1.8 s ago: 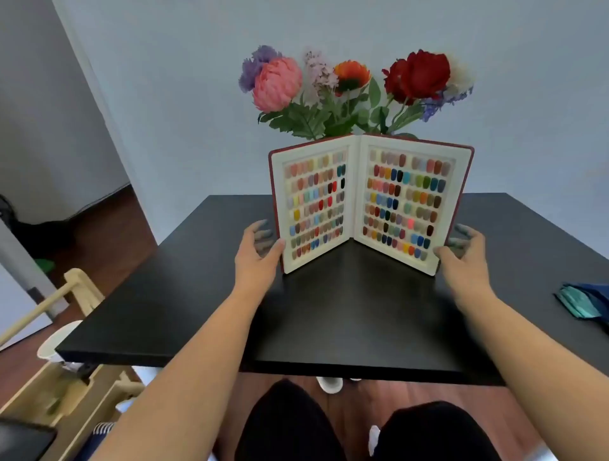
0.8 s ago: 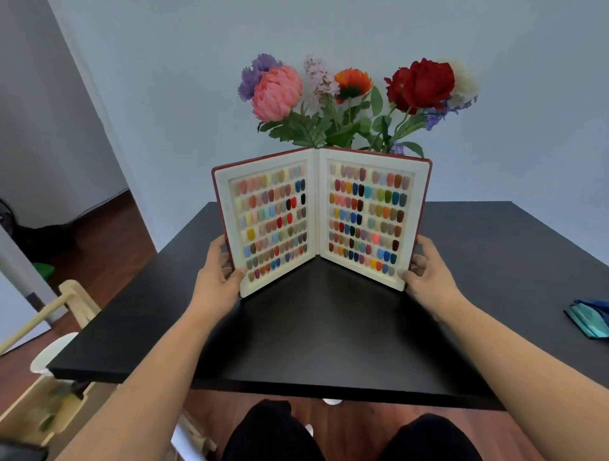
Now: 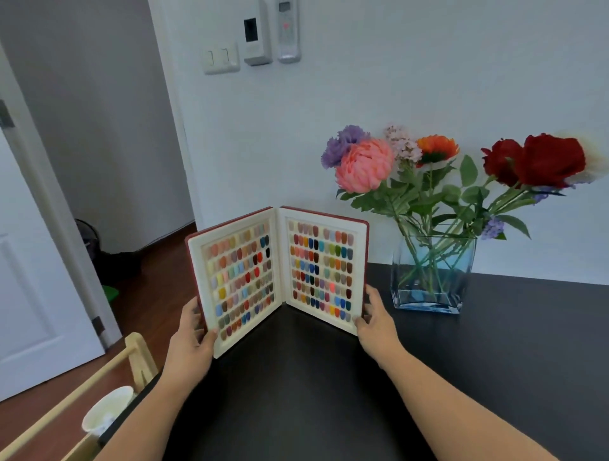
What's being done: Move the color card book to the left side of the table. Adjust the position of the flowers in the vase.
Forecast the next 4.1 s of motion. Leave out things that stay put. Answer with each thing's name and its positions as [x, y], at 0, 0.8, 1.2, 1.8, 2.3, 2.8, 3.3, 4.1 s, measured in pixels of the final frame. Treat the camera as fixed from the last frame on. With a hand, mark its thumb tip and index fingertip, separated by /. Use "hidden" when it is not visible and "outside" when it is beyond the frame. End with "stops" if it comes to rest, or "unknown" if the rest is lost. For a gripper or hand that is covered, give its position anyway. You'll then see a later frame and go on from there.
nail color card book: [282, 266] [305, 228] [312, 226] [317, 223] [326, 225] stops
coral pink peony: [364, 165] [364, 165] [364, 165] [364, 165] [364, 165] [364, 165] [364, 165] [431, 43]
red rose: [550, 160] [550, 160] [550, 160] [550, 160] [550, 160] [550, 160] [550, 160] [551, 136]
left hand: [217, 333]/[199, 295] [262, 275]/[252, 249] [268, 271]/[261, 245] [272, 267]/[264, 241] [285, 260]/[266, 236] [377, 241]/[368, 220] [399, 220]/[395, 218] [435, 148]/[428, 143]
right hand: [352, 318]/[360, 284] [357, 275]/[362, 253] [366, 273]/[371, 252] [370, 270]/[377, 250] [350, 277]/[370, 259] [444, 268]/[438, 262] [521, 221]/[531, 211] [519, 174]/[513, 173]

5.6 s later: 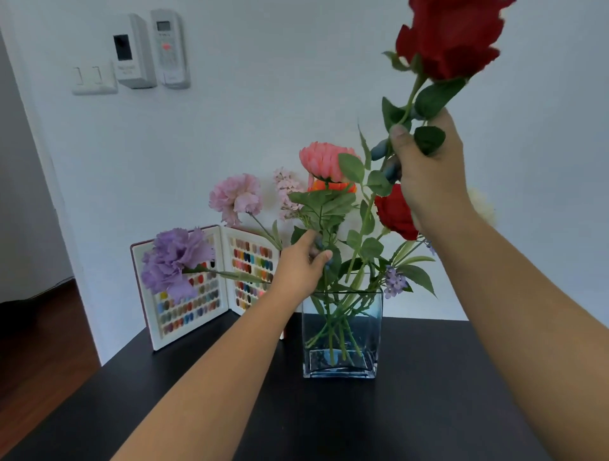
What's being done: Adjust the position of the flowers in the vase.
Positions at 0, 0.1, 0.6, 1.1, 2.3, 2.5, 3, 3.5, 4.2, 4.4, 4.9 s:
coral pink peony: [326, 161] [325, 162] [321, 162] [302, 173] [342, 140] [345, 141] [352, 155] [355, 156] [318, 167] [326, 165] [332, 162]
red rose: [455, 33] [430, 61] [367, 149] [359, 187] [389, 166] [393, 168] [399, 181] [405, 185] [377, 181] [382, 179] [386, 176]
purple carnation: [177, 261] [177, 261] [177, 261] [177, 261] [231, 83] [225, 65] [300, 153] [308, 158] [291, 161] [297, 160] [286, 168]
left hand: [328, 250]/[324, 246] [327, 251]/[322, 245] [326, 250]/[321, 254] [310, 270]/[308, 257] [281, 192]/[277, 166] [268, 183]/[265, 154] [319, 245]/[314, 224] [332, 264]/[335, 266] [329, 278]/[326, 258] [334, 273]/[327, 250] [307, 265]/[310, 248]
right hand: [397, 125]/[401, 111] [387, 143]/[387, 129] [348, 204]/[346, 198] [338, 234]/[341, 233] [338, 231]/[344, 223] [341, 232]/[346, 223] [340, 242]/[352, 231] [329, 243]/[336, 237] [321, 252]/[331, 241] [329, 247]/[353, 232] [347, 250]/[355, 239]

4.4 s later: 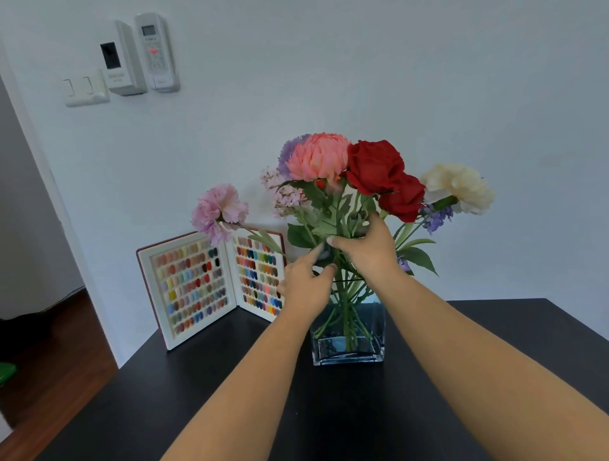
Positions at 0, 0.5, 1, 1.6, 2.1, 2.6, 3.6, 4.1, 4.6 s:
coral pink peony: [319, 157] [325, 154] [295, 174] [355, 161] [350, 154] [348, 162] [309, 161] [307, 160] [301, 160]
red rose: [374, 166] [378, 163] [371, 167] [394, 162] [384, 164] [381, 179] [347, 177] [344, 175] [338, 175]
red rose: [403, 197] [403, 197] [403, 197] [403, 197] [403, 197] [403, 197] [403, 197] [373, 190] [368, 170]
purple carnation: [290, 155] [280, 163] [258, 176] [310, 151] [334, 126] [331, 138] hidden hidden hidden
light pink carnation: [219, 212] [219, 212] [235, 199] [271, 182] [299, 143] [294, 164] [267, 166] [262, 168] [257, 168]
cream flower with lavender sprigs: [454, 193] [454, 193] [454, 193] [454, 193] [454, 193] [454, 193] [454, 193] [417, 183] [411, 141]
orange chrysanthemum: [320, 186] [320, 186] [320, 186] [320, 186] [320, 186] [320, 186] [308, 201] [304, 201] [288, 204]
pale pink blossom spike: [284, 193] [284, 193] [284, 193] [284, 193] [284, 193] [284, 193] [281, 208] [278, 208] [266, 211]
left hand: [335, 263]/[326, 240] [307, 257]/[309, 240] [314, 259]/[298, 243] [331, 253]/[323, 237] [324, 240]/[321, 221] [339, 273]/[322, 229] [317, 263]/[308, 254] stops
right hand: [328, 238]/[350, 221] [346, 239]/[353, 228] [333, 250]/[347, 230] [342, 242]/[351, 243] [334, 237]/[347, 239] [322, 248]/[343, 259] [387, 253]/[387, 251] [357, 248]/[367, 254] [367, 220]/[369, 217]

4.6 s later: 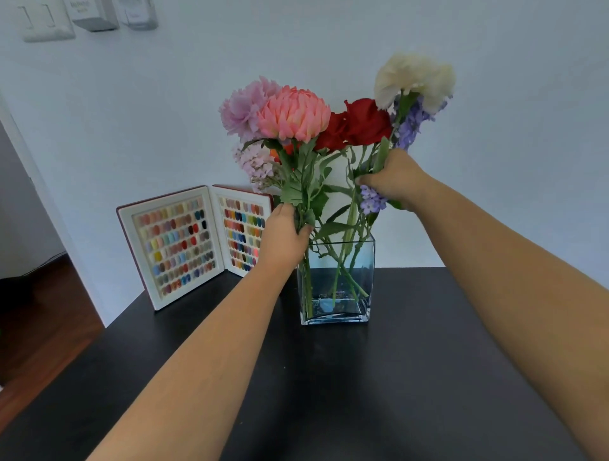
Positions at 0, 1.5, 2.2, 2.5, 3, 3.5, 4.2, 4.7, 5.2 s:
coral pink peony: [294, 114] [299, 114] [290, 116] [286, 117] [268, 116] [268, 115] [286, 111] [272, 120] [275, 119]
red rose: [366, 122] [361, 80] [353, 114] [349, 114] [325, 116] [327, 128] [344, 129] [348, 126] [342, 123]
light pink carnation: [246, 107] [252, 105] [247, 107] [246, 106] [242, 103] [241, 103] [244, 108] [228, 113] [225, 115]
cream flower with lavender sprigs: [413, 93] [445, 7] [409, 76] [401, 76] [440, 79] [387, 109] [392, 107] [422, 120] [439, 140]
orange chrysanthemum: [281, 152] [278, 148] hidden hidden hidden hidden [297, 147] [289, 147] [282, 147]
pale pink blossom spike: [256, 163] [255, 164] [257, 165] [254, 164] [250, 169] [249, 169] [258, 165] [255, 178] [255, 175]
left hand: [309, 224]/[298, 216] [308, 223]/[298, 217] [316, 232]/[302, 213] [334, 233]/[307, 208] [314, 223]/[297, 213] [318, 228]/[297, 216] [324, 229]/[299, 219] [326, 224]/[294, 214] [326, 224]/[295, 215]
right hand: [361, 181]/[363, 178] [392, 124]/[407, 122] [359, 170]/[364, 173] [354, 172]/[356, 172] [381, 171]/[380, 168] [358, 193]/[362, 191] [368, 200]/[365, 203] [363, 196]/[396, 180] [324, 178]/[332, 176]

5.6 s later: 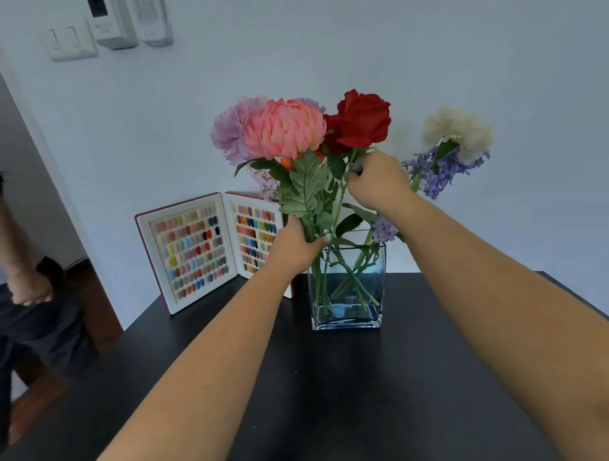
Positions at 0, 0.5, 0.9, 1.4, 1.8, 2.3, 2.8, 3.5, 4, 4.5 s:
coral pink peony: [285, 128] [269, 148] [251, 160] [224, 182] [219, 184] [214, 195] [205, 201] [217, 184] [257, 140] [249, 147]
red rose: [333, 133] [309, 144] [290, 152] [266, 162] [258, 165] [254, 169] [246, 174] [257, 169] [294, 145] [288, 146]
red rose: [363, 119] [325, 143] [299, 145] [293, 139] [290, 138] [290, 140] [305, 140] [307, 144] [330, 139] [327, 142]
purple carnation: [309, 105] [273, 110] [256, 124] [249, 137] [247, 139] [247, 141] [254, 140] [258, 134] [293, 112] [297, 112]
light pink carnation: [234, 127] [219, 139] [204, 162] [208, 152] [204, 155] [205, 157] [206, 161] [215, 148] [241, 110] [243, 112]
orange chrysanthemum: [287, 162] [298, 158] [306, 156] [317, 153] [315, 153] [328, 144] [339, 136] [391, 105] [384, 123] [377, 138]
pale pink blossom spike: [265, 183] hidden hidden hidden hidden hidden hidden [333, 97] [344, 98] [339, 105]
left hand: [327, 237]/[304, 226] [320, 235]/[310, 233] [308, 229]/[301, 245] [311, 226]/[299, 239] [305, 229]/[296, 248] [307, 227]/[302, 237] [307, 227]/[297, 237] [309, 224]/[300, 240] [305, 216]/[299, 220] [315, 225]/[307, 229]
right hand: [352, 174]/[359, 186] [330, 190]/[332, 195] [306, 194]/[314, 206] [327, 197]/[320, 202] [323, 221]/[334, 219] [312, 225]/[319, 212] [322, 221]/[336, 193] [346, 202]/[362, 177] [343, 214]/[357, 186] [338, 225]/[354, 199]

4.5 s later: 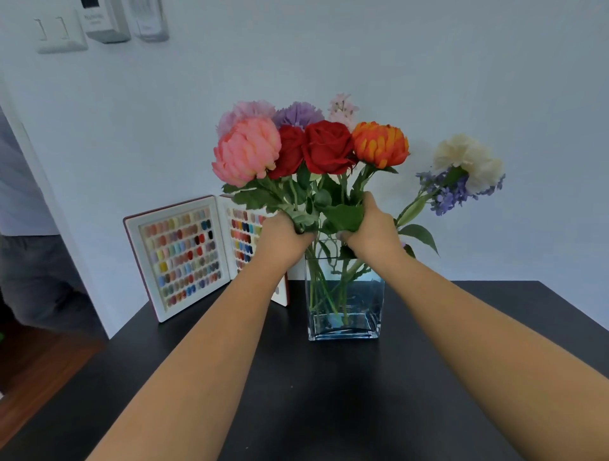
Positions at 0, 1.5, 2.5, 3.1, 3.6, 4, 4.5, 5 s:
coral pink peony: [247, 150] [233, 163] [246, 154] [240, 158] [236, 160] [229, 169] [235, 169] [229, 176]
red rose: [288, 150] [266, 170] [268, 174] [270, 171] [266, 171] [265, 173] [269, 178] [263, 180]
red rose: [328, 147] [292, 143] [301, 143] stops
purple carnation: [298, 115] [273, 125] [280, 121] [276, 122] [273, 123] [265, 130] [265, 130] [260, 135]
light pink carnation: [242, 114] [211, 155] [217, 165] [215, 160] hidden hidden hidden hidden
orange chrysanthemum: [380, 144] [339, 157] [358, 163] [394, 169] [403, 151] [349, 135] [342, 153] hidden
pale pink blossom spike: [342, 109] [321, 124] [329, 124] [335, 144] [326, 164] [330, 151] [325, 158] [325, 168]
left hand: [314, 232]/[306, 236] [331, 236]/[272, 211] [338, 248]/[283, 206] [341, 249]/[280, 209] [333, 248]/[276, 211] [334, 245]/[299, 223] [337, 246]/[305, 224] [331, 249]/[289, 230]
right hand: [338, 233]/[355, 207] [336, 226]/[343, 181] [348, 243]/[336, 208] [355, 235]/[346, 211] [368, 211]/[369, 202] [337, 198]/[349, 175] [350, 206]/[354, 184] [401, 258]/[399, 246]

